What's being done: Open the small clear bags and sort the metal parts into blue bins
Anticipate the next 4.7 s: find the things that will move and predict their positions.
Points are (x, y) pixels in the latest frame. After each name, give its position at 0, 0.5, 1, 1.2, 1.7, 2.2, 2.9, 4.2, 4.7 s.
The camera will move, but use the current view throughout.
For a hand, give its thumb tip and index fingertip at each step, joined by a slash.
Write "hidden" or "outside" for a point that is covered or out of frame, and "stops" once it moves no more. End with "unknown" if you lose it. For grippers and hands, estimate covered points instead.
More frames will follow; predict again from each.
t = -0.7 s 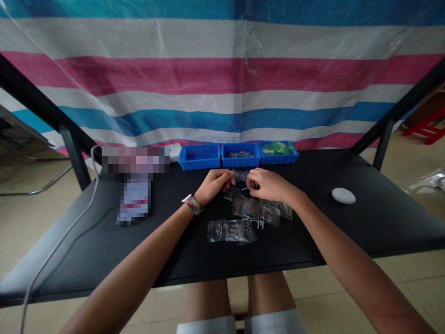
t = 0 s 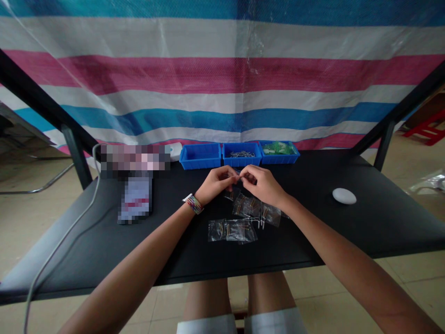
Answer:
thin metal pin: (238, 176) (239, 178) (238, 178) (237, 178) (236, 175) (239, 169) (240, 173) (266, 159) (253, 165)
left hand: (242, 179)/(237, 180) (242, 181)/(237, 180) (241, 181)/(236, 181) (241, 180)/(236, 181) (235, 177)/(232, 178) (235, 170)/(231, 182) (239, 175)/(234, 177) (235, 168)/(231, 179) (238, 174)/(234, 175)
right hand: (243, 180)/(242, 181) (242, 179)/(241, 180) (241, 179)/(241, 181) (241, 178)/(241, 181) (239, 178)/(241, 178) (246, 166)/(250, 170) (245, 167)/(249, 177) (258, 158)/(259, 158) (250, 165)/(248, 167)

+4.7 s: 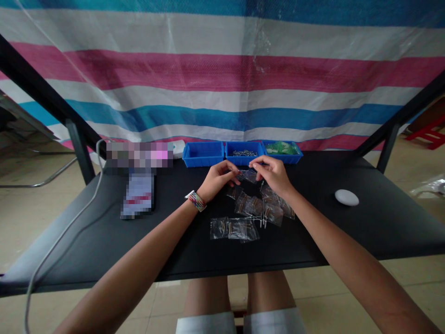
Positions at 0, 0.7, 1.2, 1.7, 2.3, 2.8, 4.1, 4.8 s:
thin metal pin: (256, 164) (243, 170) stops
right hand: (253, 164)/(251, 166) (244, 173)/(245, 174) (244, 175)/(244, 175) (247, 170)/(249, 176) (246, 171)/(249, 171) stops

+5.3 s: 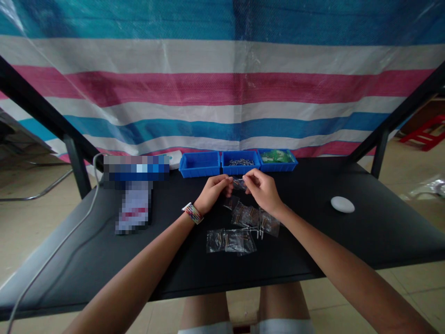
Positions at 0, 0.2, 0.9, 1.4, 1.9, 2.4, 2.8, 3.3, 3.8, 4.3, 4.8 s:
thin metal pin: (238, 180) (238, 180) (238, 181) (244, 172) hidden hidden hidden hidden hidden hidden hidden
thin metal pin: hidden hidden hidden hidden (259, 192) (257, 192) (252, 194) (241, 185) stops
left hand: (235, 178)/(231, 189) (236, 179)/(231, 189) (235, 178)/(231, 190) (234, 177)/(232, 189) (236, 181)/(233, 191) (237, 182)/(233, 192) (238, 182)/(234, 193) (241, 187)/(237, 188) (241, 184)/(234, 191) (240, 183)/(235, 189) (239, 180)/(233, 190)
right hand: (243, 177)/(246, 183) (243, 177)/(246, 184) (242, 178)/(247, 186) (249, 173)/(253, 174) (256, 161)/(253, 157) (260, 186)/(256, 191) (260, 192)/(256, 194) (245, 191)/(245, 188) (245, 184)/(246, 182) (245, 183)/(247, 186) (245, 186)/(246, 186)

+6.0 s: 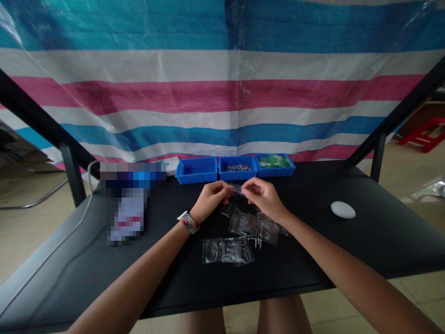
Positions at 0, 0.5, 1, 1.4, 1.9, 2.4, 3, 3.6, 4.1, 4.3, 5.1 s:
thin metal pin: hidden hidden (252, 237) (252, 237) (249, 241) (242, 229) (236, 201) (240, 189) stops
right hand: (242, 190)/(243, 191) (246, 184)/(249, 185) (257, 168)/(252, 167) (252, 206)/(252, 207) (251, 240)/(250, 241) (250, 230)/(249, 230) (239, 207)/(241, 205) (243, 191)/(243, 192) stops

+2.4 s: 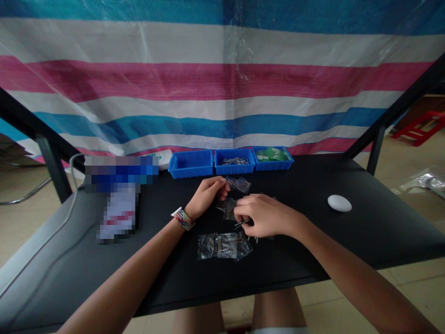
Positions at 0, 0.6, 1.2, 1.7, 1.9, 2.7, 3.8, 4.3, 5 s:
thin metal pin: (239, 225) (233, 196) (237, 183) (237, 187) (236, 187) (235, 186) (244, 167) (233, 181) (232, 181)
left hand: (228, 179)/(228, 191) (235, 188)/(231, 190) (237, 188)/(232, 192) (236, 185)/(233, 192) (236, 189)/(230, 188) (234, 187)/(229, 189) (234, 184)/(229, 183) (229, 180)/(229, 181) (230, 180)/(227, 186)
right hand: (247, 225)/(246, 225) (236, 202)/(237, 200) (240, 185)/(240, 186) (240, 185)/(245, 184) (241, 189)/(242, 188) (240, 187)/(241, 185) (247, 169)/(243, 169) (239, 182)/(239, 185) (238, 182)/(237, 185)

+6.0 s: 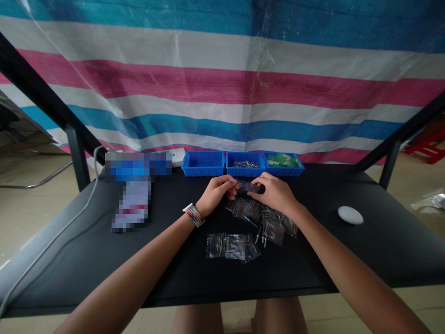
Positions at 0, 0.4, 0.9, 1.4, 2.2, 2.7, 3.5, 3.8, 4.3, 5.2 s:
small clear plastic bag: (248, 187) (243, 184) (221, 159) (211, 163) hidden hidden hidden hidden hidden hidden
small clear plastic bag: hidden hidden (249, 188) (249, 189) (244, 185) (246, 185) (245, 183) (236, 170) (227, 168) (211, 163)
thin metal pin: (251, 222) (251, 222) (251, 222) (251, 222) (251, 222) (251, 222) (251, 222) (251, 222) (251, 222) (249, 200)
left hand: (240, 181)/(238, 189) (246, 189)/(242, 180) (221, 162)/(216, 166) (219, 170)/(221, 172) (243, 186)/(242, 182) (245, 185)/(241, 189) (242, 186)/(237, 188) (230, 172)/(226, 173) (208, 164)/(208, 159) (230, 176)/(232, 176)
right hand: (250, 194)/(253, 187) (250, 185)/(247, 188) (255, 182)/(251, 181) (252, 193)/(254, 188) (254, 184)/(256, 177) (252, 183)/(252, 177) (249, 184)/(251, 183) (251, 183)/(251, 181) (249, 190)/(248, 190) (248, 212)/(250, 210)

